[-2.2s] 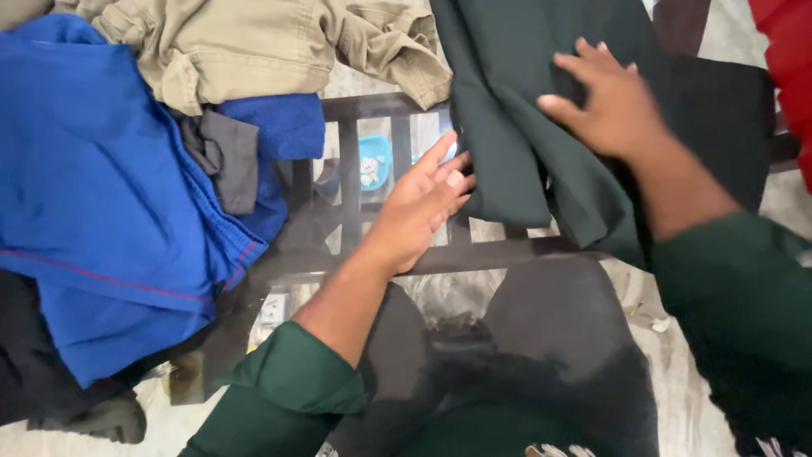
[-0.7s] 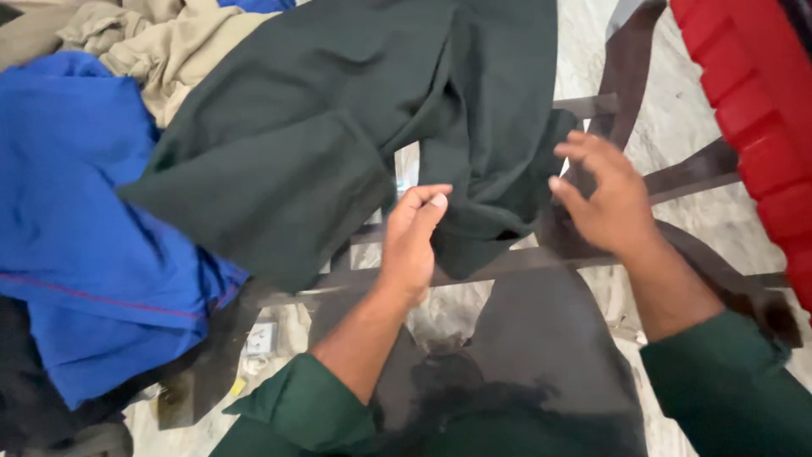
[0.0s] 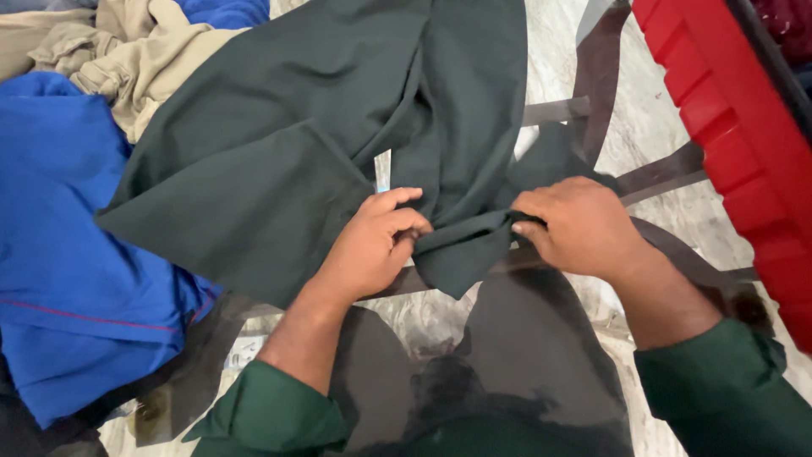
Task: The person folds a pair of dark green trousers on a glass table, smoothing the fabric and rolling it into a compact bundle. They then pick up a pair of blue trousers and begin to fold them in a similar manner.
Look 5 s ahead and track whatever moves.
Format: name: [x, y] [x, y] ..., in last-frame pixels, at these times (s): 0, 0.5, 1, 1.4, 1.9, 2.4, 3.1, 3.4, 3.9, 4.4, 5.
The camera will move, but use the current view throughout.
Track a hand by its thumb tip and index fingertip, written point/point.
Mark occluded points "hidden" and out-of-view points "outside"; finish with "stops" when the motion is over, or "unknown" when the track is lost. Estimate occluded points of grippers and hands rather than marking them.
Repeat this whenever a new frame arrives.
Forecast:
dark green trousers: [374, 121] [361, 161] [396, 183] [414, 183] [434, 177] [423, 170] [412, 176] [416, 178] [412, 177] stops
left hand: [409, 238]/[425, 230] [370, 204]/[370, 202] [368, 185]/[391, 181] [393, 205]/[378, 164] [451, 260]/[441, 209] [421, 212]/[437, 199] [384, 187]/[411, 189] [422, 230]/[405, 188] [394, 221]/[448, 237] [356, 192]/[406, 185] [368, 187]/[390, 178]
right hand: [517, 226]/[521, 216] [471, 358]/[427, 318] [471, 245]/[475, 182] [504, 192]/[522, 151] [520, 168]/[539, 139] [501, 185]/[534, 152] [533, 153]/[545, 153] [532, 153]/[549, 132] [519, 166]/[561, 141] [500, 296]/[462, 268] [526, 298]/[518, 299]

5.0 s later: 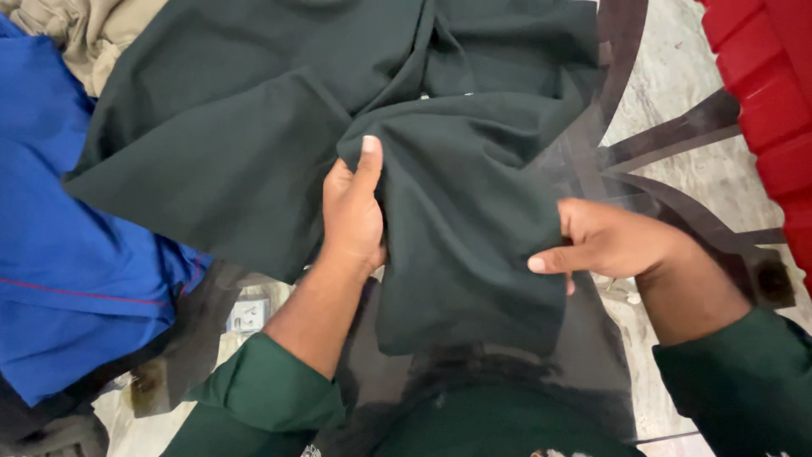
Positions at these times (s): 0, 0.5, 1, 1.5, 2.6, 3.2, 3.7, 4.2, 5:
dark green trousers: [412, 140] [421, 137] [427, 133] [443, 125] [434, 134] [444, 128] [413, 132] [418, 131] [430, 122]
left hand: [368, 145]/[391, 136] [396, 185]/[380, 125] [469, 237]/[447, 166] [498, 293]/[495, 219] [443, 81]/[421, 34] [440, 49]/[439, 41] [535, 332]/[551, 253] [353, 157]/[314, 96] [78, 130]/[92, 95]
right hand: [533, 266]/[523, 267] [568, 310]/[596, 286] [548, 171]/[560, 171] [501, 217]/[495, 160] [449, 102]/[455, 46] [448, 77]/[461, 20] [435, 85]/[446, 22] [446, 69]/[465, 47] [487, 132]/[490, 110]

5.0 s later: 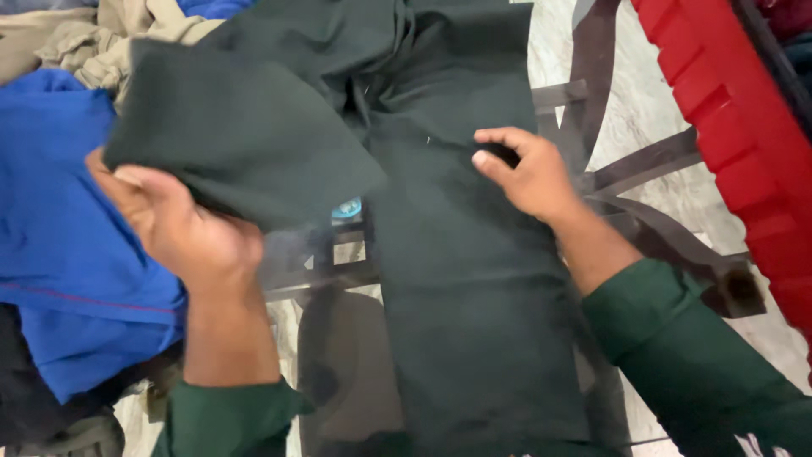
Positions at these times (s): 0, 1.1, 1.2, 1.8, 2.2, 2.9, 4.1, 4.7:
dark green trousers: [425, 152] [472, 204] [472, 202] [473, 194] [474, 201] stops
left hand: [127, 164]/[140, 136] [419, 195]/[442, 190] [430, 204]/[462, 201] [417, 211]/[438, 211] [430, 257]/[454, 242] [423, 311]/[471, 249] [492, 305]/[463, 231] [433, 292]/[434, 252]
right hand: [482, 161]/[485, 141] [521, 149]/[509, 115] [510, 166]/[482, 128] [527, 156]/[498, 124] [551, 134]/[534, 99] [541, 163]/[531, 167] [491, 280]/[476, 255] [598, 305]/[577, 292]

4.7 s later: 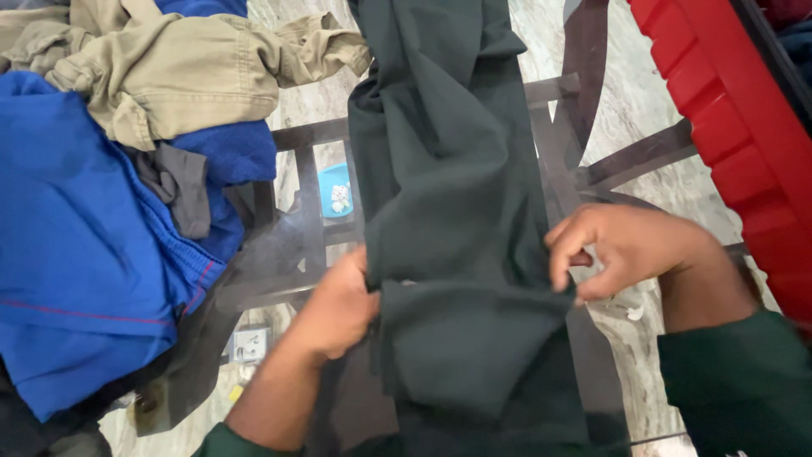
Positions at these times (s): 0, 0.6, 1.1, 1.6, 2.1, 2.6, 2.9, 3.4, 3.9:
dark green trousers: [457, 203] [454, 204] [454, 206] [444, 214] [443, 165] [438, 104] [436, 85] [439, 116] [440, 155]
left hand: [422, 298]/[422, 256] [431, 404]/[402, 370] [413, 379]/[423, 316] [375, 351]/[352, 287] [451, 244]/[428, 192] [439, 131]/[421, 86] [437, 96]/[418, 55] [445, 204]/[419, 146] [408, 322]/[418, 267]
right hand: [587, 304]/[567, 291] [525, 372]/[495, 330] [520, 359]/[487, 331] [516, 326]/[496, 291] [451, 236]/[456, 175] [438, 127]/[448, 78] [438, 96]/[444, 49] [445, 184]/[454, 137] [511, 237]/[510, 214]

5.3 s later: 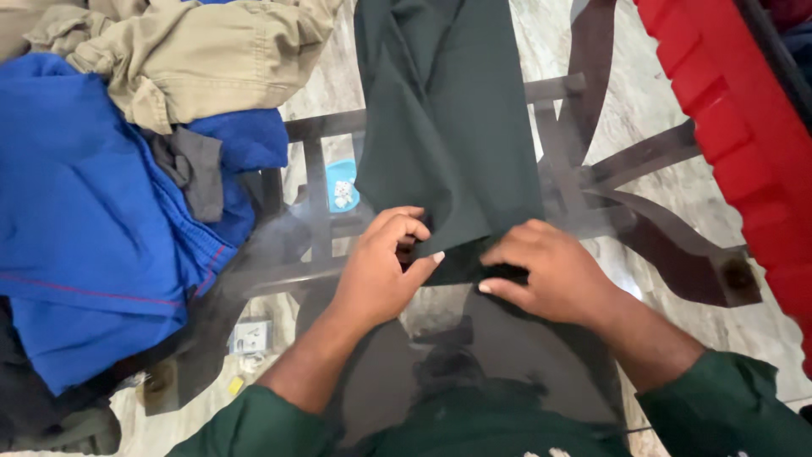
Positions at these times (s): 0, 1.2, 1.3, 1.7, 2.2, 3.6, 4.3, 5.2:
dark green trousers: [450, 133] [444, 138] [445, 136] [445, 135] [444, 149] stops
left hand: [427, 256]/[417, 239] [403, 267]/[413, 241] [403, 262]/[408, 233] [385, 291]/[416, 239] [388, 175]/[365, 151] [390, 181]/[353, 111] [355, 192]/[345, 118] [389, 261]/[421, 251]
right hand: [483, 287]/[494, 258] [529, 267]/[514, 241] [521, 278]/[500, 240] [524, 245]/[527, 240] [491, 172]/[513, 160] [508, 171]/[503, 127] [549, 155]/[537, 120] [557, 231]/[513, 225]

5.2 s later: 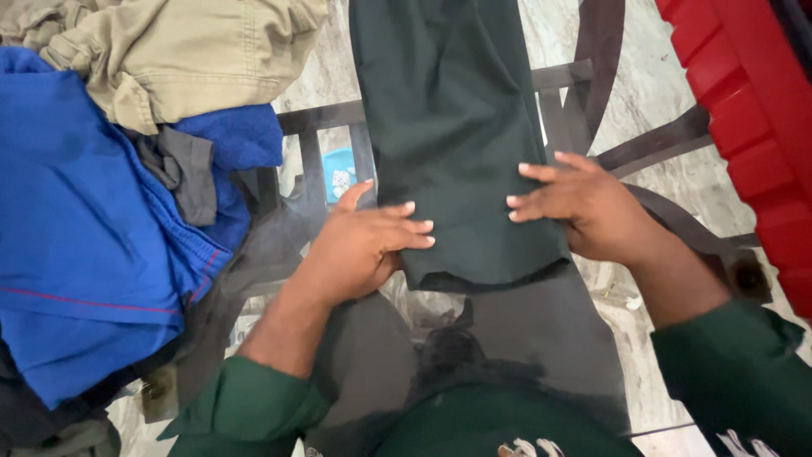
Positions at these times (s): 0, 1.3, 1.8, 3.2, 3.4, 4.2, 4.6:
dark green trousers: [454, 140] [466, 168] stops
left hand: [392, 256]/[425, 246] [390, 135]/[373, 116] [406, 142]/[395, 82] [393, 140]/[380, 101] [392, 142]/[376, 84] [372, 165]/[372, 85] [394, 172]/[396, 92]
right hand: [565, 224]/[519, 219] [511, 142]/[534, 76] [531, 119]/[537, 71] [529, 131]/[528, 108] [530, 124]/[529, 98] [551, 133]/[558, 66] [540, 162]/[508, 108]

